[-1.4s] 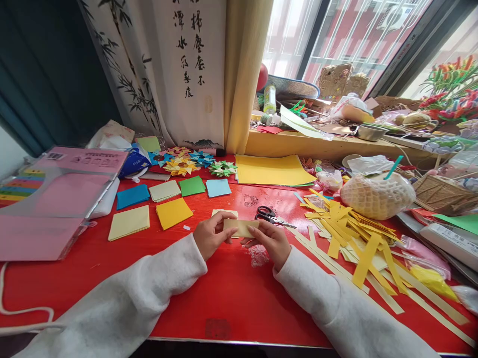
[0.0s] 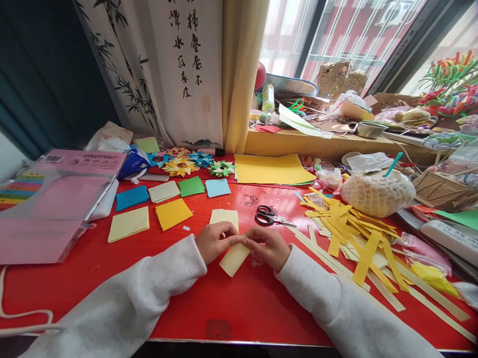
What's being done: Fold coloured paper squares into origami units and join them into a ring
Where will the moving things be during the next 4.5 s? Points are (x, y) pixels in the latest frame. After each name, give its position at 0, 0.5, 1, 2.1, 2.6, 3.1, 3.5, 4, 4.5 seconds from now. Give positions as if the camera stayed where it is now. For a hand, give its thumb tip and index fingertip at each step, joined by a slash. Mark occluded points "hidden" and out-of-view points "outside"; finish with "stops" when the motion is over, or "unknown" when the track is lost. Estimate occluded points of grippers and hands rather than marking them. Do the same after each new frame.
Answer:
pale yellow paper square: (235, 257) (232, 255) (247, 250) (227, 233) (220, 198) (222, 203) (223, 207) (226, 211) (227, 213)
pale yellow paper square: (225, 218) (225, 218) (225, 218) (225, 218) (225, 218) (228, 224) (228, 226) stops
left hand: (243, 237)/(237, 242) (240, 232)/(236, 238) (242, 233)/(239, 237) (221, 210)/(220, 215) (207, 199)/(206, 201) (226, 236)/(226, 220) (225, 239)/(225, 225) (224, 241)/(228, 229) (217, 224)/(228, 218)
right hand: (243, 240)/(244, 243) (243, 238)/(245, 244) (248, 230)/(249, 237) (242, 239)/(243, 246) (244, 234)/(246, 240) (243, 234)/(245, 240) (244, 232)/(246, 238) stops

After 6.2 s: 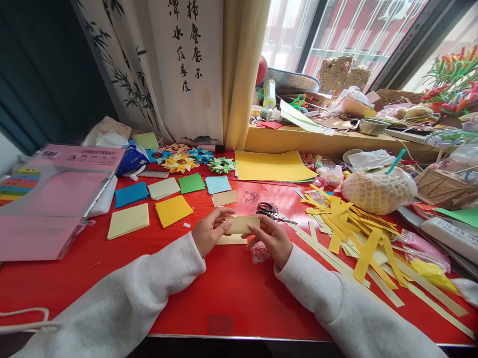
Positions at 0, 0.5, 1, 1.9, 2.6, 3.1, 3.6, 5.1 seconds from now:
pale yellow paper square: (242, 225) (243, 225) (243, 226) (242, 229) (235, 242) (237, 253) (240, 264) (204, 206)
left hand: (234, 221)/(235, 214) (238, 229)/(236, 217) (238, 229)/(237, 220) (237, 231)/(238, 221) (240, 235)/(237, 236) (239, 230)/(237, 234) (245, 239)/(239, 241) (194, 188)/(190, 184)
right hand: (251, 226)/(248, 221) (252, 224)/(250, 222) (252, 224)/(250, 224) (252, 224)/(251, 228) (246, 231)/(246, 236) (242, 237)/(244, 242) (242, 242)/(245, 247) (239, 246)/(244, 250)

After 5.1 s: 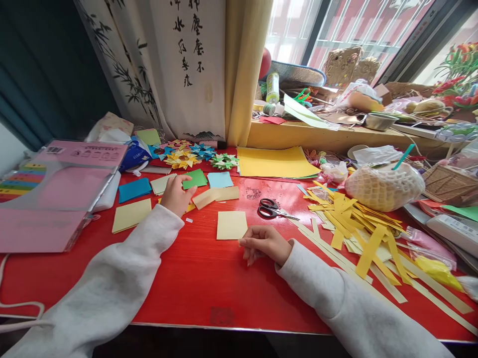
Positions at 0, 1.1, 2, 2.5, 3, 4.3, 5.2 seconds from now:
pale yellow paper square: (232, 225) (234, 225) (234, 222) (234, 221) hidden (241, 221) (244, 222)
left hand: (195, 184)/(192, 179) (229, 240)/(232, 226) (227, 232)/(233, 228) (229, 234)/(232, 228) unknown
right hand: (241, 241)/(246, 245) (250, 220)/(254, 228) (251, 220)/(254, 227) (250, 220)/(253, 227) (251, 218)/(253, 226) (251, 223)/(250, 213) (253, 221)/(251, 224)

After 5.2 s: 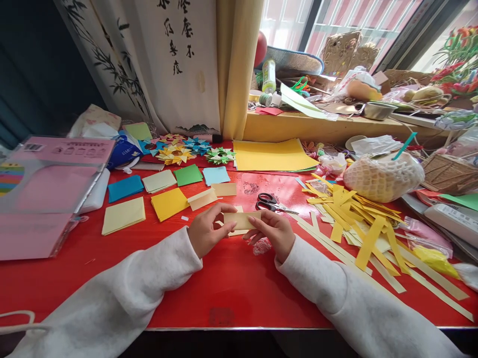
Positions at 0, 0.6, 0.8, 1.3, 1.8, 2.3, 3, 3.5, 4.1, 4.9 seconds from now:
pale yellow paper square: (242, 221) (241, 222) (240, 226) (233, 245) (237, 252) (233, 257) (219, 217) (226, 199) stops
pale yellow paper square: (236, 232) (236, 232) (236, 232) (236, 232) (236, 232) (236, 232) (236, 232) (236, 232) (232, 214) (238, 233)
stack of bright yellow paper squares: hidden hidden hidden hidden hidden hidden hidden hidden (232, 228) (238, 246)
left hand: (236, 223)/(235, 214) (236, 224)/(236, 214) (237, 225)/(238, 218) (238, 228)/(236, 232) (238, 227)/(236, 234) (242, 230)/(240, 236) (217, 198)/(216, 199) (223, 212)/(231, 205) (231, 235)/(232, 212) (233, 249)/(241, 229)
right hand: (251, 217)/(249, 220) (251, 217)/(248, 220) (249, 222)/(247, 225) (243, 231)/(244, 237) (243, 231)/(244, 236) (238, 237)/(242, 244) (232, 258)/(238, 265) (231, 260)/(237, 266) (239, 236)/(241, 243) (248, 220)/(249, 228)

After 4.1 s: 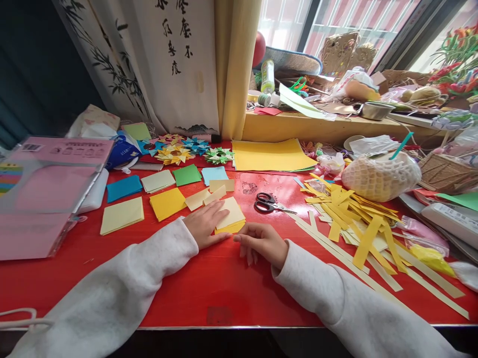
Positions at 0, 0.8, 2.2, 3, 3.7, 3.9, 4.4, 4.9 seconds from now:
pale yellow paper square: (231, 214) (236, 232) (239, 215) stops
stack of bright yellow paper squares: (231, 228) (236, 245) (233, 238) stops
left hand: (230, 235)/(230, 212) (231, 248)/(239, 228) (230, 218)/(230, 221) (237, 227)/(233, 212) (233, 222)/(232, 209) stops
right hand: (237, 236)/(239, 243) (246, 220)/(247, 228) (250, 217)/(242, 213) (252, 217)/(248, 217) (246, 226)/(244, 212) (247, 223)/(244, 216) stops

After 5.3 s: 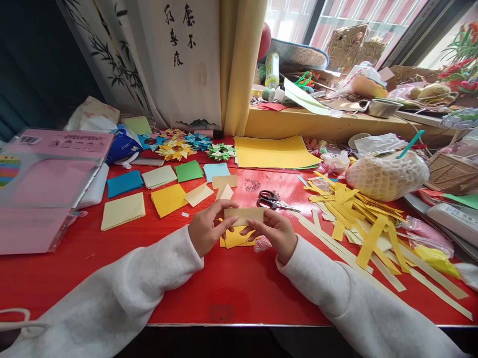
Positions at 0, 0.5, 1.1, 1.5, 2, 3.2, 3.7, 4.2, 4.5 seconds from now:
pale yellow paper square: (243, 217) (243, 218) (243, 218) (243, 218) (240, 223) (242, 260) (232, 229) (230, 214) (255, 190)
left hand: (237, 219)/(237, 208) (237, 219)/(236, 209) (236, 219)/(237, 210) (237, 221)/(238, 211) (238, 222)/(239, 216) (244, 231)/(241, 236) (229, 207)/(225, 212) (221, 195)/(218, 197) (229, 206)/(227, 203)
right hand: (250, 221)/(246, 217) (249, 221)/(247, 218) (248, 221)/(248, 220) (248, 222)/(250, 216) (249, 223)/(254, 210) (240, 238)/(242, 219) (244, 231)/(238, 217) (254, 211)/(247, 214) (259, 207)/(257, 214)

